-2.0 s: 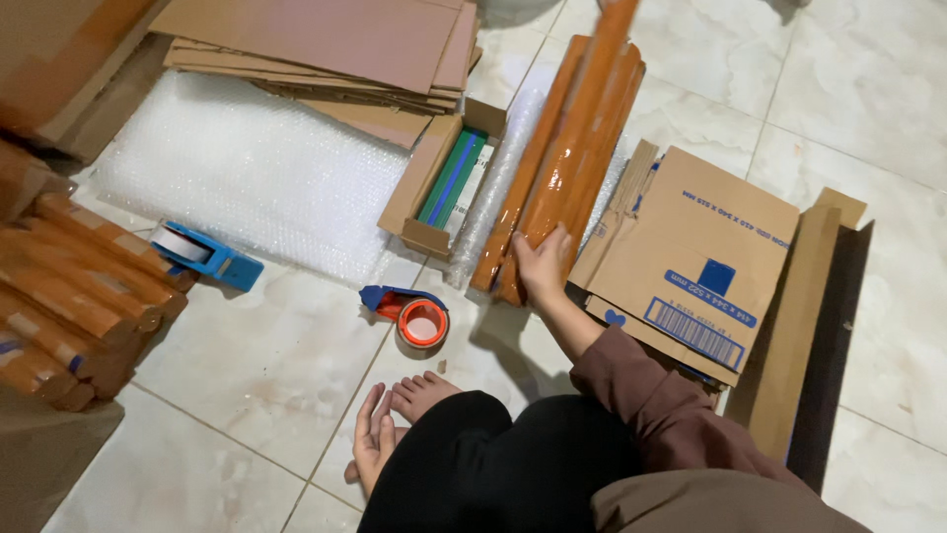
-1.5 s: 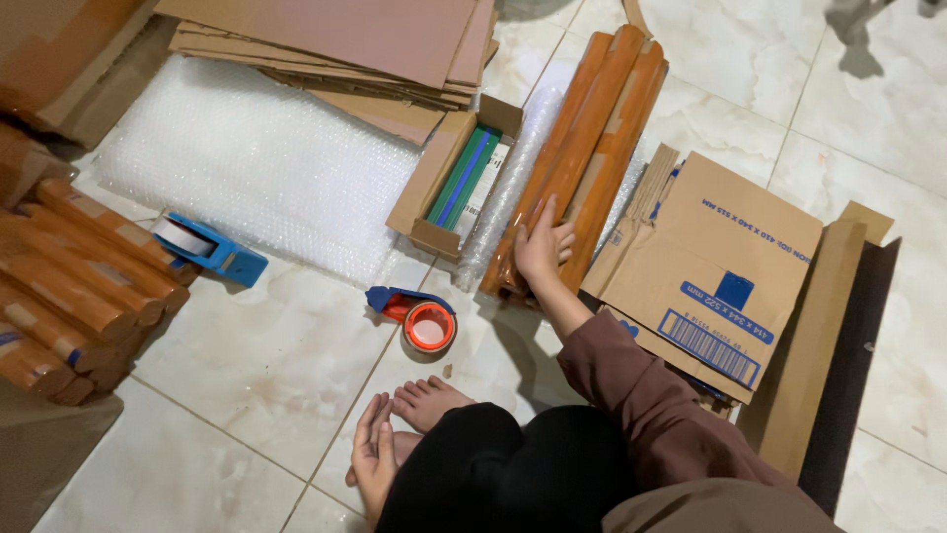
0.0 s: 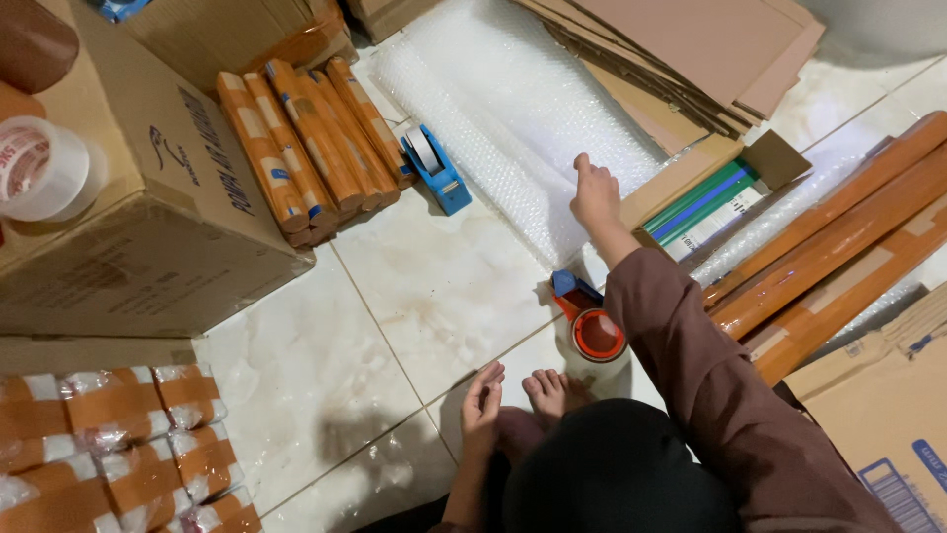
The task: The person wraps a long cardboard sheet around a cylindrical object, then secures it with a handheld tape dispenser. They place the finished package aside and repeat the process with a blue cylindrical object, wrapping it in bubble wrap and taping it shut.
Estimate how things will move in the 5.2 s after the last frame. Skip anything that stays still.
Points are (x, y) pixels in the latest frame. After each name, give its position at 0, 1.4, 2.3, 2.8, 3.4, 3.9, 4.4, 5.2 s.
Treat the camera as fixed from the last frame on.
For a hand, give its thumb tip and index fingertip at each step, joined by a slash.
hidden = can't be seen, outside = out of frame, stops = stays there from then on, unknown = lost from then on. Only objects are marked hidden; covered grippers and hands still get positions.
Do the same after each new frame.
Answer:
clear bubble wrap sheet: (511, 126) (510, 130) (391, 172) (308, 332) (339, 335) (352, 337) (336, 337) (372, 330)
left hand: (497, 386)/(497, 365) (510, 80)/(493, 80) (293, 208)/(222, 135) (211, 484)/(161, 504) (285, 466)/(248, 511) (211, 515)/(197, 517) (224, 449)/(202, 459) (328, 415)/(285, 403)
right hand: (590, 198)/(577, 172) (568, 167)/(572, 161) (519, 349)/(515, 341) (489, 391)/(481, 398) (473, 351)/(478, 352) (484, 349)/(488, 349) (487, 369)/(467, 359) (529, 372)/(506, 348)

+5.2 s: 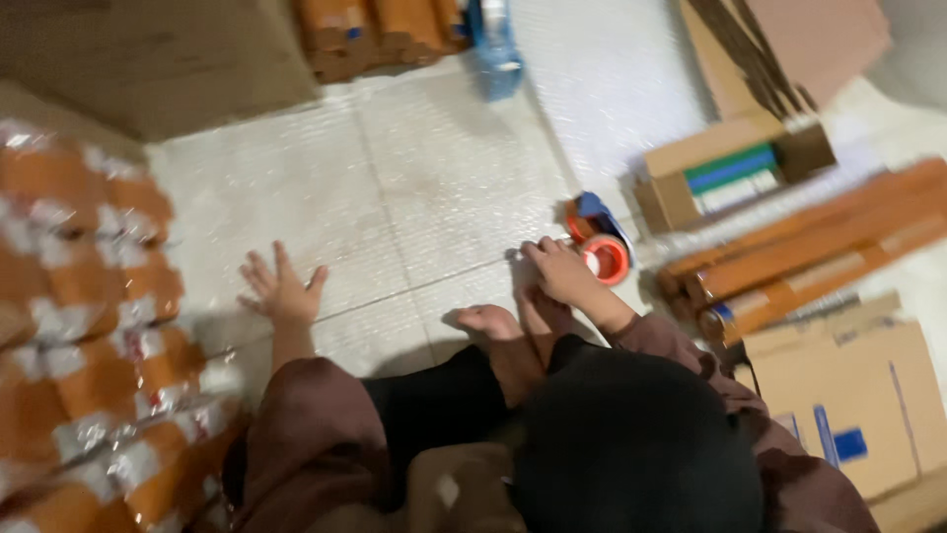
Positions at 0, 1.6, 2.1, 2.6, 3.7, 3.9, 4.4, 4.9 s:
clear bubble wrap sheet: (377, 200) (314, 211) stops
long thin blue and green tube: hidden outside outside (935, 406) (364, 266) (373, 277) (384, 282) (364, 292)
right hand: (544, 279)/(527, 251) (755, 532)/(771, 529) outside (870, 500)/(902, 500) (422, 256)/(411, 242) (421, 263)/(412, 254) (432, 272)/(421, 259) (465, 260)/(454, 244)

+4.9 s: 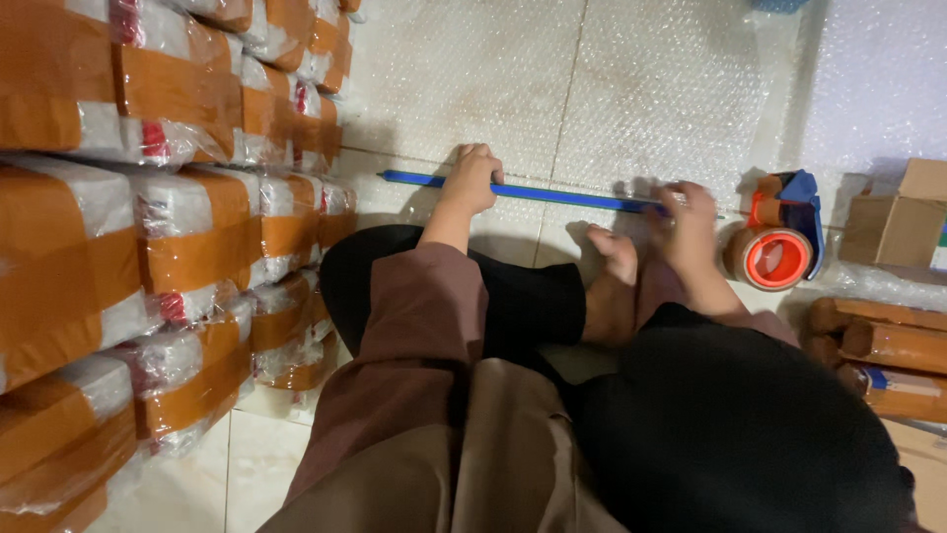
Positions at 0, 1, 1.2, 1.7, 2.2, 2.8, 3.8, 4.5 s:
long thin blue and green tube: (525, 192) (541, 191) (540, 192) (553, 185) stops
orange and blue handheld tape dispenser: (777, 241) (802, 251) (811, 245) (801, 253) stops
left hand: (490, 191)/(499, 187) (500, 199)/(509, 184) (499, 200)/(507, 184) (512, 193)/(520, 178) (515, 192)/(525, 179) (512, 190)/(521, 177) (511, 191)/(520, 179) (538, 223)/(537, 209)
right hand: (652, 216)/(653, 194) (746, 286)/(826, 276) (719, 254)/(760, 232) (661, 201)/(660, 189) (663, 201)/(661, 190) (665, 201)/(658, 191) (666, 206)/(662, 194) (626, 199)/(624, 203)

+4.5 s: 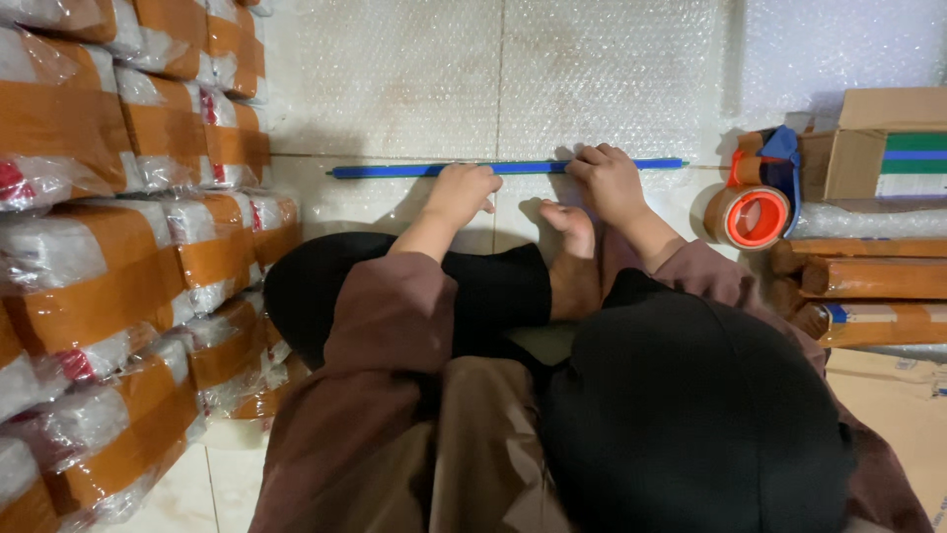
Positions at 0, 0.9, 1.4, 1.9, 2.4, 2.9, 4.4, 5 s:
clear bubble wrap sheet: (496, 86) (505, 74) (505, 65) (495, 77) (488, 73) (484, 73) (488, 64) (492, 62)
left hand: (493, 208)/(489, 193) (498, 187)/(491, 183) (496, 182)/(489, 178) (491, 164)/(486, 158) (448, 171)/(445, 168) (444, 167)/(437, 167) (427, 183)/(428, 170) (419, 178)/(427, 166)
right hand: (575, 172)/(574, 177) (569, 182)/(576, 178) (566, 186)/(578, 178) (570, 161)/(575, 168) (561, 169)/(569, 169) (558, 167)/(565, 166) stops

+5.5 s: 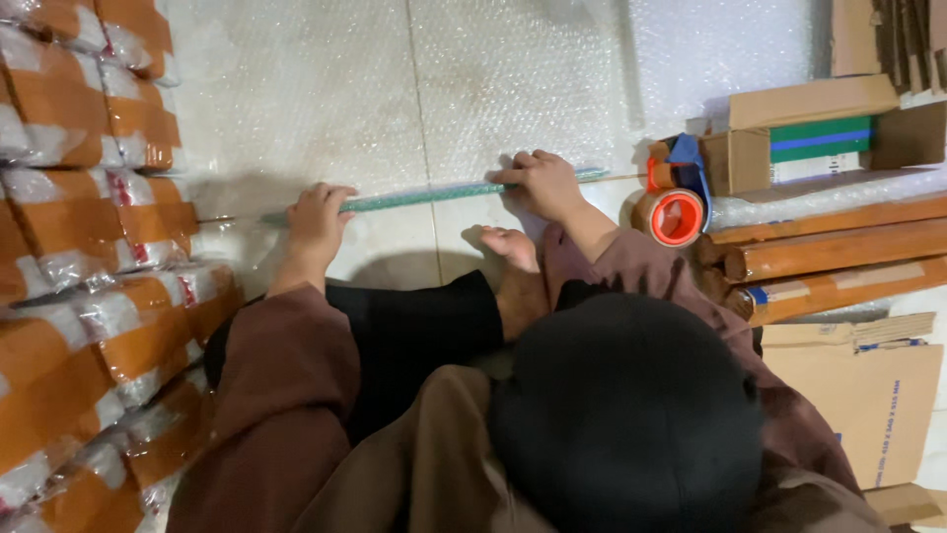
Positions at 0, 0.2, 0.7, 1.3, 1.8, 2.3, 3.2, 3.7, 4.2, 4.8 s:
clear bubble wrap sheet: (407, 92) (406, 94) (406, 103) (407, 105) (413, 103) (416, 106) (418, 82) (414, 84) (420, 102) (420, 106)
left hand: (350, 214)/(354, 195) (349, 216)/(346, 201) (348, 217)/(345, 205) (346, 215)/(338, 203) (349, 212)/(335, 203) (346, 211)/(329, 204) (350, 195)/(336, 185) (373, 213)/(367, 195) (369, 208)/(363, 203) (422, 204)/(419, 198)
right hand: (508, 191)/(495, 183) (513, 194)/(500, 182) (521, 198)/(513, 186) (532, 195)/(528, 184) (535, 193)/(533, 184) (535, 193)/(532, 182) (541, 177)/(544, 176) (531, 180)/(522, 179) stops

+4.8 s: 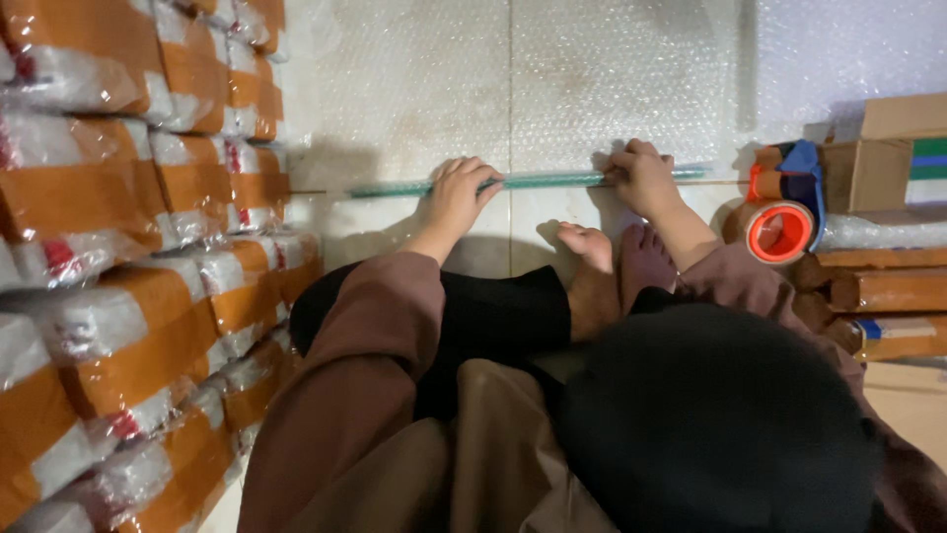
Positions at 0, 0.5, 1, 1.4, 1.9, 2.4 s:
left hand: (501, 189)/(498, 183) (505, 176)/(497, 178) (516, 193)/(517, 175) (519, 196)/(515, 183) (518, 194)/(521, 184) (524, 184)/(517, 165)
right hand: (609, 178)/(611, 175) (595, 183)/(590, 177) (593, 172)/(590, 173) (575, 189)/(572, 184) (567, 191)/(570, 185) (567, 186)/(568, 186)

